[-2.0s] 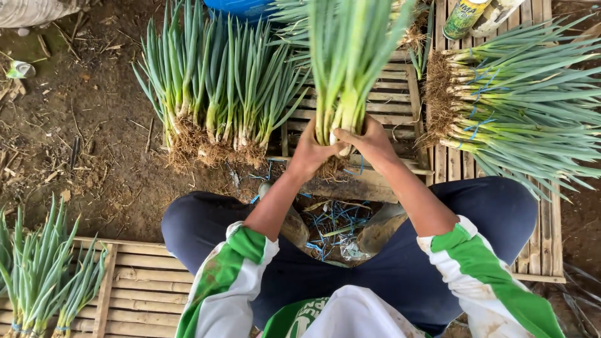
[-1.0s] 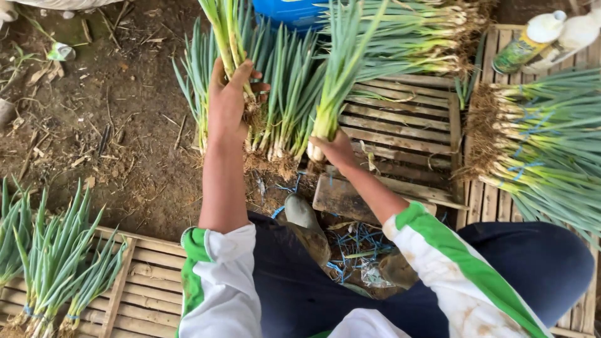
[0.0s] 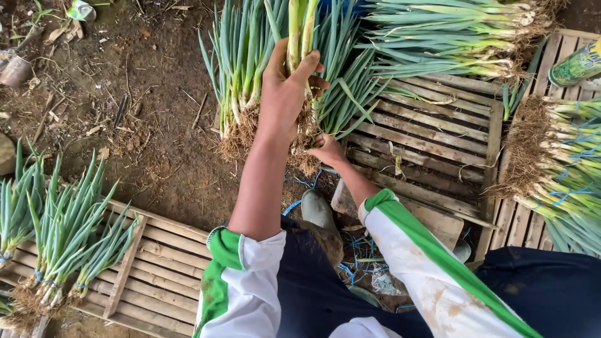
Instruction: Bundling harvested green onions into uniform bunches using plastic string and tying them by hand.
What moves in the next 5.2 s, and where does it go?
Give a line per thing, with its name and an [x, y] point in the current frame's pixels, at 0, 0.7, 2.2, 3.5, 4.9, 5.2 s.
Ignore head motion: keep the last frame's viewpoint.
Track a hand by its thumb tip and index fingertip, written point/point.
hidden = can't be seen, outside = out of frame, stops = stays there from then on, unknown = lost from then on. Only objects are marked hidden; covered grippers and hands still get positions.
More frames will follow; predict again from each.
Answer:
bunch of green onions: [300, 45] [308, 48] [430, 99] [451, 113] [328, 58] [326, 62]
blue plastic string: hidden hidden [505, 164] [469, 175] hidden hidden
left hand: [314, 56]/[311, 45] [322, 54]/[317, 43] [422, 159]/[413, 145] [426, 176]/[421, 149] [339, 100]/[308, 67] [336, 99]/[321, 72]
right hand: [306, 153]/[314, 144] [317, 139]/[317, 143] [449, 181]/[442, 181] [433, 199]/[431, 189] [318, 154]/[332, 167] [316, 154]/[323, 161]

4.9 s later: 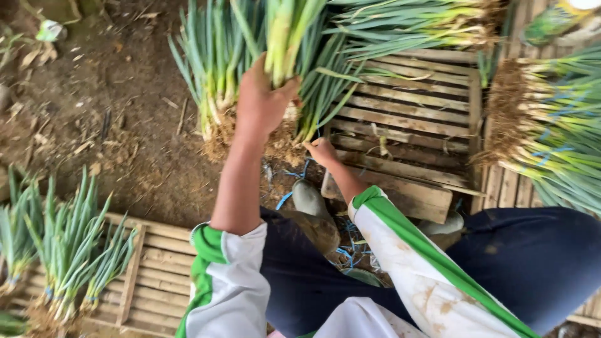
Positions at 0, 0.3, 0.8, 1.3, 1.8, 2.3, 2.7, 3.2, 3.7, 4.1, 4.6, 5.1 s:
bunch of green onions: [285, 42] [283, 46] [253, 44] [381, 67] [429, 87] [420, 93] [425, 98] [453, 100] [456, 84] [438, 86] [429, 87] [432, 101]
blue plastic string: hidden hidden hidden [400, 74] [449, 104] [440, 104] [443, 109] [458, 117] [470, 104] [453, 105] stops
left hand: [301, 83]/[268, 54] [297, 81]/[281, 57] [274, 75]/[238, 46] [378, 152]/[361, 109] [240, 116]/[233, 110] [237, 103]/[234, 90] [348, 138]/[351, 121] [408, 179]/[412, 176] [263, 94]/[247, 75] [239, 105]/[230, 100] [240, 119]/[230, 100] [239, 107]/[228, 92]
right hand: [302, 142]/[317, 153] [301, 142]/[309, 149] [292, 118]/[292, 129] [352, 93]/[365, 99] [400, 135]/[409, 148] [386, 132]/[395, 146] [395, 133]/[402, 138] [398, 141]/[405, 143] [411, 137]/[421, 133] [402, 148]/[410, 145] [395, 144]/[402, 142] [397, 142]/[401, 142]

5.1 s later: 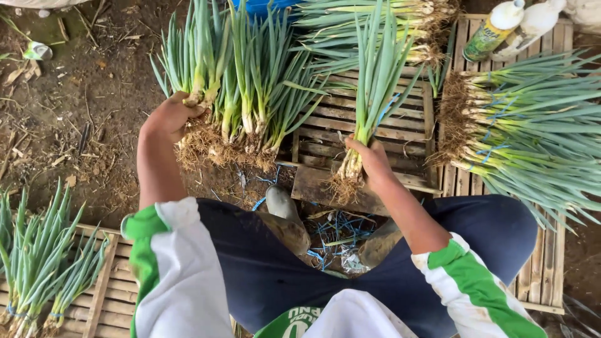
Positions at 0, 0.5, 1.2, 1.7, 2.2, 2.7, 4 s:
bunch of green onions: [373, 103] [383, 105] [383, 109] [363, 114] [371, 116] [409, 123] [358, 136]
blue plastic string: [387, 109] [407, 113] [416, 112] [387, 119] [361, 134] [338, 147] hidden
left hand: [203, 110]/[194, 99] [345, 180]/[352, 159] [364, 194]/[341, 150] [360, 187]/[353, 163] [360, 201]/[360, 182] [373, 199]/[360, 160] [328, 179]/[320, 173]
right hand: [345, 140]/[351, 141] [372, 137]/[365, 134] [351, 160]/[370, 145] [344, 158]/[355, 137] [355, 154]/[362, 140] [352, 157]/[362, 145] [355, 189]/[355, 191]

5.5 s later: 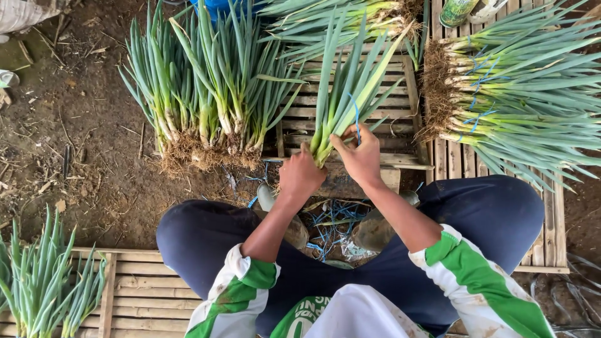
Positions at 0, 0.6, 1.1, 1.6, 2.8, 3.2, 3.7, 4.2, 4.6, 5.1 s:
bunch of green onions: [338, 113] [328, 108] [354, 107] [348, 114] [344, 110] [354, 110] [349, 107] [348, 109] [335, 106] [315, 105]
blue plastic string: [357, 120] [344, 124] [389, 125] [388, 127] [322, 127] [315, 126] [336, 178] [310, 149] [341, 169] [343, 171]
left hand: [326, 173]/[308, 154] [329, 163]/[306, 151] [358, 178]/[335, 150] [344, 184]/[330, 162] [349, 172]/[330, 180] [341, 181]/[313, 149] [339, 180]/[311, 146] [343, 182]/[320, 167] [336, 170]/[320, 173] [318, 163]/[300, 169]
right hand: [333, 135]/[341, 139] [324, 141]/[332, 153] [341, 138]/[355, 142] [314, 145]/[337, 135] [322, 161]/[317, 162] [322, 160]/[317, 158] [323, 160]/[319, 156] [326, 157]/[323, 152] [328, 155]/[325, 149] [337, 166]/[318, 163]

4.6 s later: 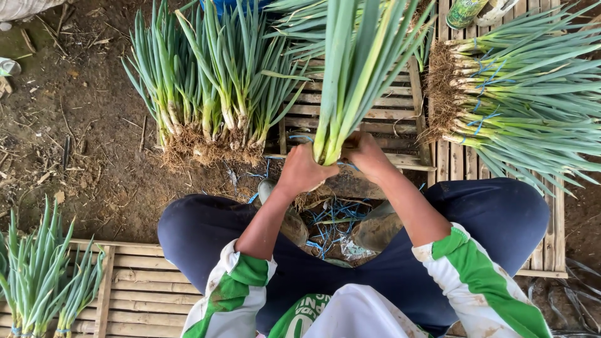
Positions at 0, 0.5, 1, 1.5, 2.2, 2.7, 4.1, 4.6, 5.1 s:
bunch of green onions: [343, 101] [322, 100] [324, 113] [337, 127] [345, 126] [341, 130] [345, 138] [343, 138] [340, 141]
blue plastic string: [346, 165] [349, 167] [326, 184] [339, 183] [332, 173] [338, 164] [334, 170] [332, 172] [336, 176]
left hand: [341, 166]/[324, 168] [323, 159]/[304, 164] [322, 170]/[310, 177] [338, 181]/[334, 183] [343, 183]/[330, 171] [347, 183]/[326, 164] [334, 174]/[336, 173] [331, 180]/[333, 170] [330, 181]/[336, 161]
right hand: [333, 152]/[330, 145] [343, 162]/[324, 158] [326, 172]/[322, 170] [341, 174]/[340, 168] [343, 175]/[347, 172] [344, 170]/[347, 172] [345, 176]/[342, 171] stops

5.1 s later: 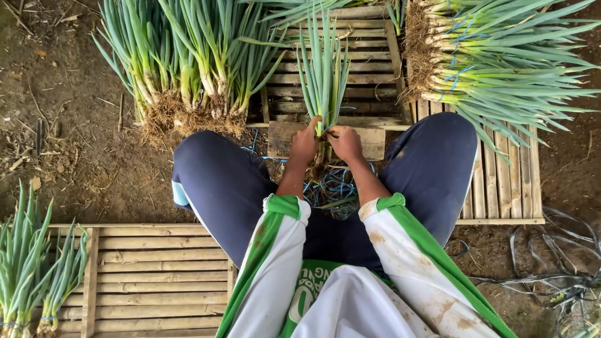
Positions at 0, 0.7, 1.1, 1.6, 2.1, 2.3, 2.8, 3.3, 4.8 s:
left hand: [316, 139]/[321, 118] [317, 140]/[323, 129] [317, 139]/[320, 136] [319, 138]/[321, 137] [317, 140]/[322, 139] [318, 141]/[322, 139] [316, 141]/[318, 141] [311, 145]/[312, 147] [315, 132]/[316, 129]
right hand: [326, 133]/[325, 130] [327, 136]/[327, 133] [328, 140]/[330, 136] [330, 140]/[326, 134] [329, 145]/[327, 140] [329, 143]/[327, 140] [329, 140]/[329, 137] [331, 141]/[330, 141] [330, 134]/[332, 135]

